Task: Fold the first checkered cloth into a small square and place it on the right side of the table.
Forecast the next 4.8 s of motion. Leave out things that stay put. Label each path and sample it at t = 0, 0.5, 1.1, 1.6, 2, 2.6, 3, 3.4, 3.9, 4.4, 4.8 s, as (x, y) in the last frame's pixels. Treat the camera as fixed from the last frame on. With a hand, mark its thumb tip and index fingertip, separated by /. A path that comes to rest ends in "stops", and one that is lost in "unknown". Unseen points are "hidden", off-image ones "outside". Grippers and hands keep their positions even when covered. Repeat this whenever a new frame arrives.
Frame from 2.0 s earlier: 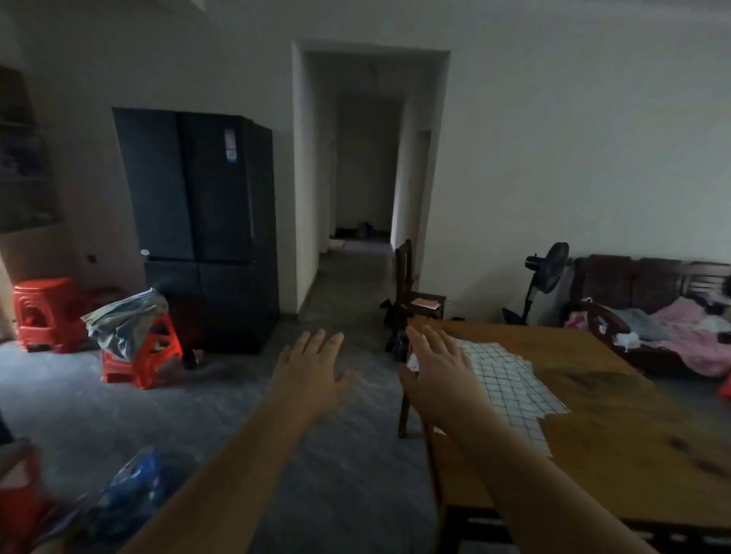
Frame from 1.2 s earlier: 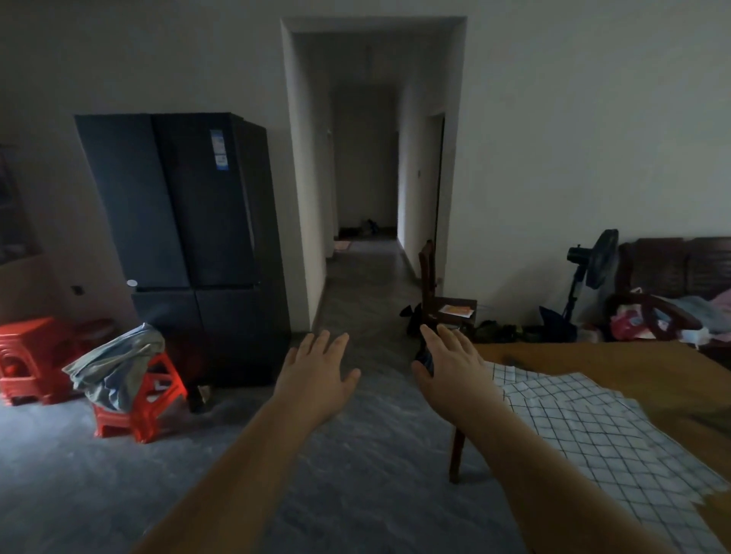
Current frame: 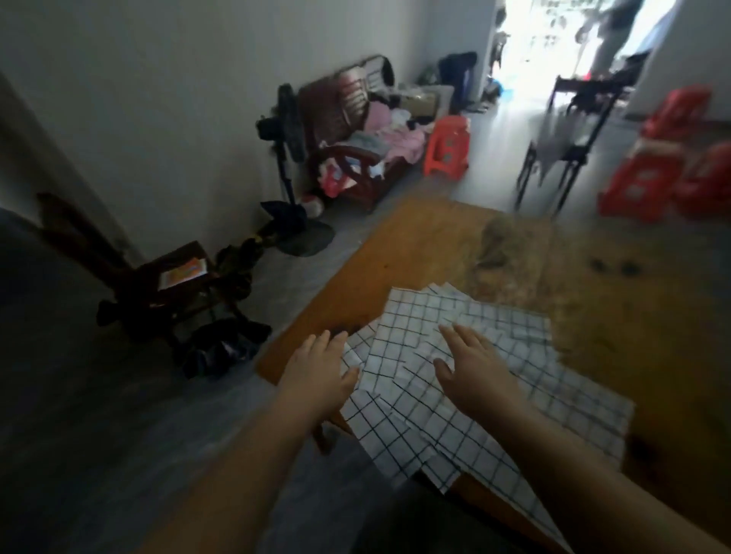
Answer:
white checkered cloth: (508, 411) (508, 411) (502, 406) (488, 382) (471, 374) (470, 383) (470, 390) (467, 405) (471, 388) (472, 378) (472, 382)
left hand: (357, 359)/(341, 325) (465, 412)/(463, 378) (489, 459)/(485, 431) (452, 395)/(457, 377) (433, 376)/(440, 360) (408, 425)/(428, 403) (387, 477)/(408, 446) (383, 460)/(389, 462) (404, 367)/(407, 368) (431, 316)/(430, 316) (431, 323)/(429, 299)
right hand: (434, 355)/(445, 318) (548, 460)/(566, 436) (574, 504)/(571, 466) (504, 483)/(497, 456) (481, 425)/(475, 403) (509, 483)/(518, 452) (512, 546)/(507, 493) (525, 544)/(515, 529) (553, 430)/(549, 422) (547, 364)/(542, 367) (539, 371)/(559, 364)

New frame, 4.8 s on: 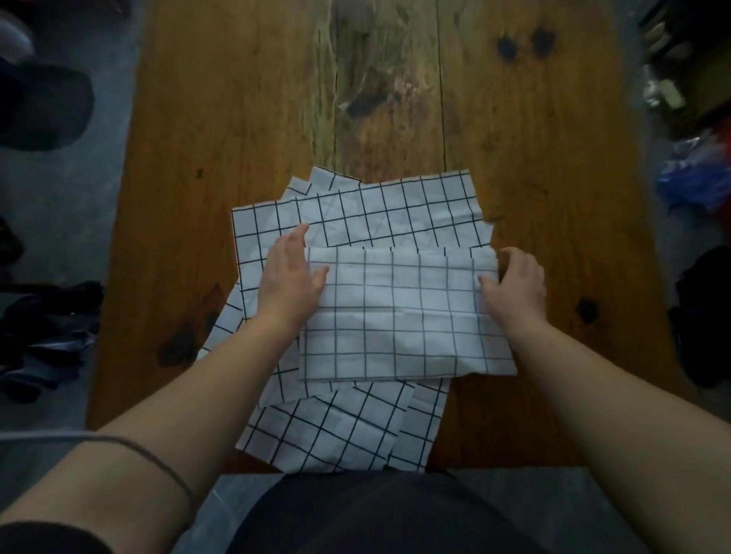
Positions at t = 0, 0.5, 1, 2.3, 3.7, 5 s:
white checkered cloth: (403, 312) (408, 314) (404, 314) (417, 322) (423, 324) (404, 387)
left hand: (323, 267)/(303, 226) (373, 371)/(374, 332) (370, 368)/(365, 329) (353, 379)/(342, 336) (413, 397)/(427, 379) (376, 454)/(398, 420)
right hand: (483, 274)/(502, 251) (519, 382)/(524, 341) (506, 370)/(512, 339) (482, 377)/(490, 336) (496, 399)/(489, 391) (492, 439)/(473, 414)

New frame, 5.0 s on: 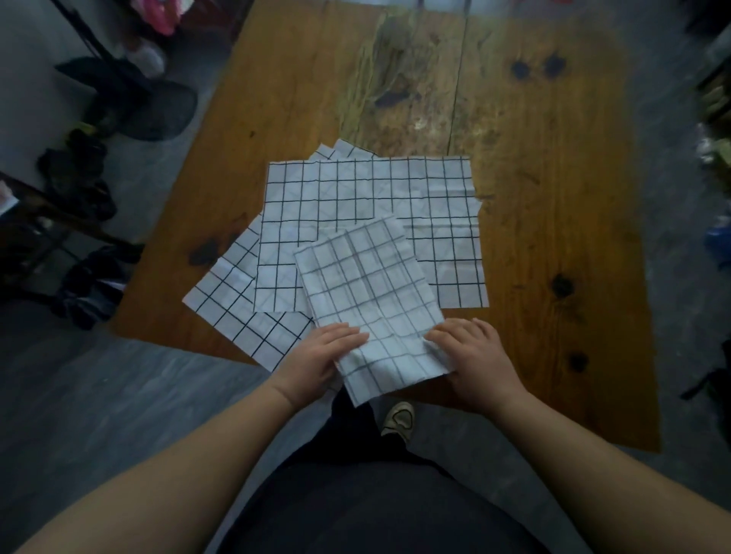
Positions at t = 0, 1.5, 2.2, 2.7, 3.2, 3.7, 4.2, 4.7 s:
white checkered cloth: (371, 306) (355, 289) (335, 295) (342, 303) (365, 316) (345, 317) (345, 286) (347, 290)
left hand: (335, 354)/(360, 333) (309, 291)/(305, 282) (284, 298)/(285, 286) (293, 305)/(293, 295) (291, 301)/(294, 298) (283, 269)/(285, 270) (322, 252)/(326, 224) (334, 279)/(334, 242)
right hand: (443, 370)/(429, 344) (414, 270)/(414, 278) (386, 283)/(386, 261) (396, 283)/(392, 274) (440, 299)/(433, 295) (417, 270)/(411, 273) (381, 262)/(386, 233) (365, 278)/(376, 248)

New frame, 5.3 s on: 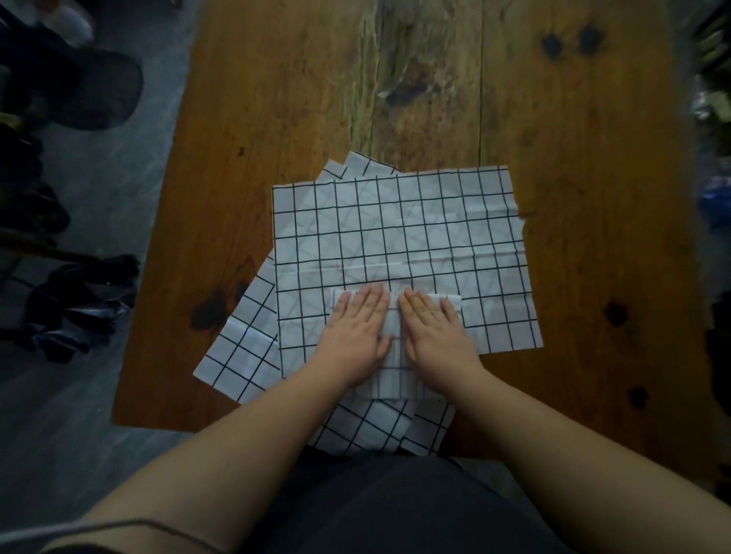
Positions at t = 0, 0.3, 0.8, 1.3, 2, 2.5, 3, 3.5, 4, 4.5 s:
white checkered cloth: (395, 345) (395, 345) (395, 343) (398, 344) (471, 366) (557, 457) (590, 499) (624, 501) (634, 477) (613, 469)
left hand: (391, 329)/(384, 287) (346, 327)/(342, 286) (359, 341)/(374, 315) (352, 333)/(358, 296) (398, 338)/(393, 315) (477, 415)/(489, 395) (503, 448)/(520, 444) (580, 464)/(585, 440) (557, 433)/(557, 429) (577, 440)/(570, 385)
right hand: (403, 328)/(403, 291) (445, 328)/(446, 292) (408, 288)/(402, 285) (397, 304)/(404, 307) (529, 336)/(514, 339) (666, 415)/(644, 394) (711, 471)/(693, 458) (724, 482)/(693, 468) outside (717, 441)/(721, 463)

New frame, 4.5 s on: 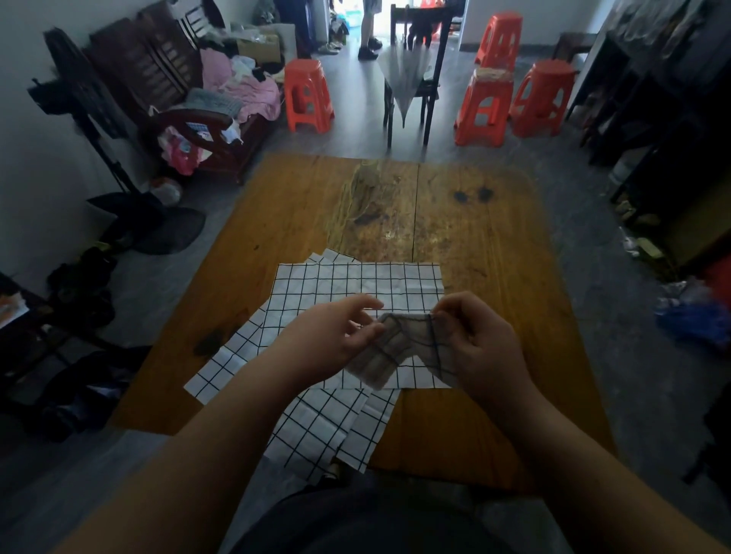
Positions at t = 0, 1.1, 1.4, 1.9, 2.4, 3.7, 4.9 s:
white checkered cloth: (402, 344) (404, 343) (404, 328) (411, 335) (408, 365) (417, 373) (382, 395)
left hand: (382, 326)/(387, 309) (380, 314)/(389, 322) (374, 302)/(385, 307) (376, 328)/(383, 318) (375, 328)/(386, 329) (380, 354)/(393, 350) (371, 334)/(374, 351)
right hand: (439, 315)/(434, 319) (445, 319)/(434, 318) (432, 328)/(414, 322) (443, 335)/(433, 321) (456, 346)/(443, 351) (425, 335)/(416, 340) (427, 383)/(421, 393)

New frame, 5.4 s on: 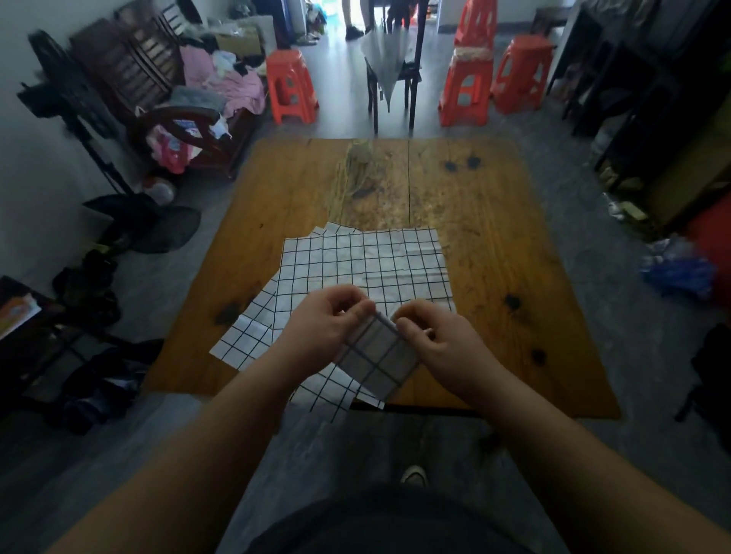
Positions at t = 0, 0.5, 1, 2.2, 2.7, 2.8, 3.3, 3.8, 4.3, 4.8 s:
white checkered cloth: (379, 355) (320, 470) outside outside outside outside (693, 50) (586, 23) (485, 25) (429, 49)
left hand: (371, 301)/(372, 314) (315, 399)/(319, 412) (555, 484)/(554, 497) outside outside outside (682, 49)/(680, 55) (577, 24)/(581, 24) (483, 30)/(482, 33) (437, 53)/(434, 55)
right hand: (397, 321)/(391, 325) (365, 455)/(355, 472) outside outside outside outside (706, 51)/(706, 53) (596, 23)/(594, 25) (492, 20)/(491, 24) (426, 45)/(429, 46)

